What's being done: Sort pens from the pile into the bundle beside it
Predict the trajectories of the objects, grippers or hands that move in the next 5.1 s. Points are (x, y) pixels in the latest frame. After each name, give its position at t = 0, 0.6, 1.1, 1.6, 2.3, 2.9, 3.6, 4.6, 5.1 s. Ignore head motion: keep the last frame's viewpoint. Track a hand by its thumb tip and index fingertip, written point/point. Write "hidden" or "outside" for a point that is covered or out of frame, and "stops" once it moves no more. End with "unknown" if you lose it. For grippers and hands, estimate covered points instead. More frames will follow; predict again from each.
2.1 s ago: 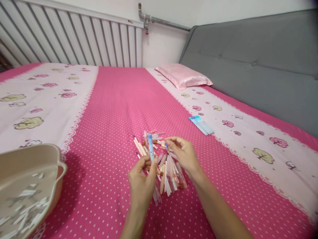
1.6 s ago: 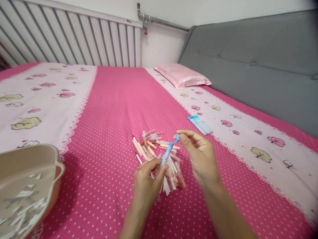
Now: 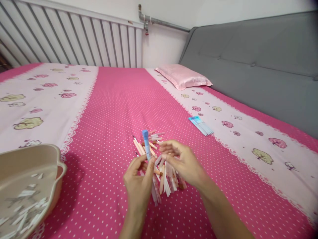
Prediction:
light blue pen: (148, 149) (129, 152) (129, 148) (193, 116) (195, 128) stops
small blue pen cap: (145, 133) (112, 139) (110, 137) (186, 102) (188, 119) (187, 119) (189, 118) (189, 118) hidden
left hand: (155, 159)/(152, 155) (143, 158)/(137, 155) (145, 158)/(137, 153) (149, 158)/(144, 154) (150, 157)/(146, 155) (151, 157)/(147, 155) (151, 157)/(147, 155) (151, 157)/(147, 156) (139, 156)/(131, 153)
right hand: (162, 155)/(158, 147) (146, 174)/(145, 170) (148, 163)/(147, 161) (198, 131)/(199, 130) (202, 137)/(203, 137) (203, 138)/(204, 138) (204, 136)/(205, 136) (205, 136)/(205, 136) (206, 134)/(207, 133)

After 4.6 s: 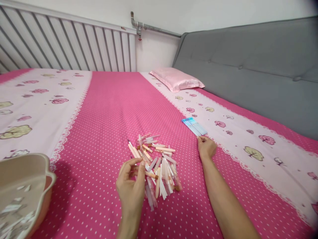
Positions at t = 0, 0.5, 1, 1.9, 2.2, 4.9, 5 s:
pile of pink and peach pens: (156, 168) (156, 168) (156, 168) (154, 173) (155, 174) (158, 172) (158, 172)
left hand: (145, 162)/(141, 160) (133, 162)/(126, 158) unknown
right hand: (199, 137)/(199, 137) (201, 136)/(201, 134) (170, 137)/(170, 134) (140, 154)/(143, 154) (150, 161)/(148, 159) (160, 146)/(156, 140) (160, 145)/(157, 139)

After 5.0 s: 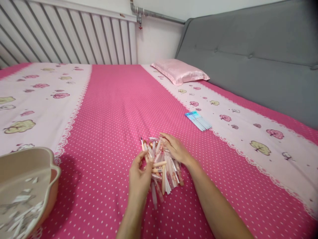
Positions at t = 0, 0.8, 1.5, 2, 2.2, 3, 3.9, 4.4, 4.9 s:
peach pen: hidden hidden hidden hidden hidden (166, 147) (169, 143) (175, 134) (164, 139)
left hand: (153, 158)/(148, 152) (143, 155)/(141, 150) stops
right hand: (163, 139)/(159, 133) (171, 136)/(166, 141) (171, 141)/(166, 137) (172, 150)/(166, 141) (171, 149)/(166, 140) (176, 149)/(170, 137) (176, 143)/(173, 144) (181, 136)/(179, 136) (174, 145)/(169, 144)

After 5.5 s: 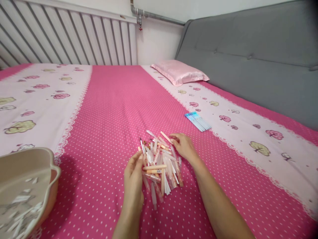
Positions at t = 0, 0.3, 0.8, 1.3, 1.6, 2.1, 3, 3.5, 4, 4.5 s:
left hand: (143, 155)/(142, 152) (144, 155)/(142, 152) (144, 156)/(142, 152) (140, 156)/(139, 153) (136, 156)/(136, 151) unknown
right hand: (172, 139)/(169, 136) (158, 144)/(156, 136) (152, 141)/(150, 136) (169, 142)/(165, 145) (189, 152)/(186, 146) (207, 187)/(208, 171) (221, 212)/(223, 189) (221, 214)/(223, 191) (223, 216)/(225, 192) (224, 219)/(226, 192)

